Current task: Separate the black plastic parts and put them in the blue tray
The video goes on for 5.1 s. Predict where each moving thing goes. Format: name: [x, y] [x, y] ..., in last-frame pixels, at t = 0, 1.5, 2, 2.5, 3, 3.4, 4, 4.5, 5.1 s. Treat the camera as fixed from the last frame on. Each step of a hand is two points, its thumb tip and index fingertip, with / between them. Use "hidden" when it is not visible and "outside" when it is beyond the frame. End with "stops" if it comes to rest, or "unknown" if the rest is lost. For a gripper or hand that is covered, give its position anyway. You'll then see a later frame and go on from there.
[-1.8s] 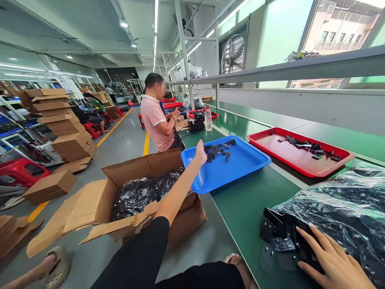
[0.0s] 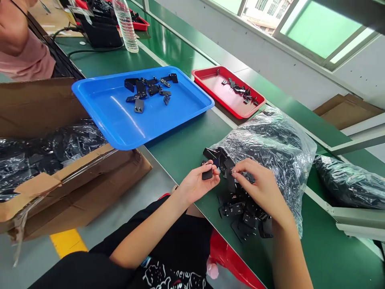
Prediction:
handful of black plastic parts: [208, 173] hidden hidden [310, 121] [290, 125] [288, 122] [286, 125] [273, 105] [279, 120]

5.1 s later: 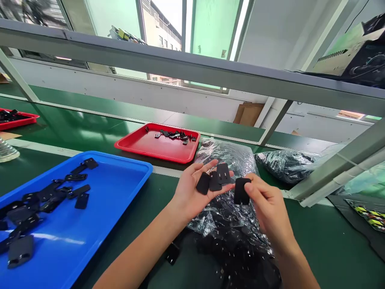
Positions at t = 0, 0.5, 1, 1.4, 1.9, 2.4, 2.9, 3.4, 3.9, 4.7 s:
handful of black plastic parts: [213, 179] [224, 187] [229, 195] [182, 161] hidden hidden hidden hidden hidden hidden
flat black plastic part: [242, 191] [243, 180] [237, 183] hidden hidden hidden hidden hidden hidden hidden
handful of black plastic parts: hidden hidden hidden hidden hidden hidden [171, 231] [229, 178] [215, 187] [219, 184]
left hand: [208, 165]/[217, 161] [217, 170]/[229, 168] [238, 187]/[237, 177] [186, 153]/[185, 145] [82, 178]/[94, 170] [84, 165]/[97, 159] [146, 146]/[149, 140] [213, 172]/[224, 175] [217, 177]/[224, 177] [213, 174]/[224, 172]
right hand: [245, 182]/[245, 202] [246, 173]/[249, 190] [237, 174]/[230, 172] [230, 192]/[223, 186] [198, 268]/[183, 249] [175, 275]/[161, 235] [183, 238]/[172, 242] [233, 178]/[227, 179] [224, 194]/[216, 190] [235, 178]/[226, 175]

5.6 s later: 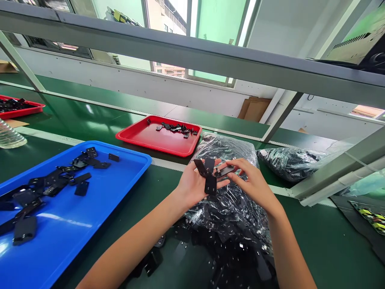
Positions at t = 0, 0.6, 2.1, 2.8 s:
handful of black plastic parts: [211, 174] [211, 174] [206, 175] [212, 183]
left hand: [205, 162]/[218, 160] [205, 162]/[216, 159] [205, 164]/[218, 162] [213, 172]/[221, 169]
right hand: [229, 173]/[224, 165] [229, 175]/[227, 168] [221, 186]/[206, 174] [208, 189]/[204, 177]

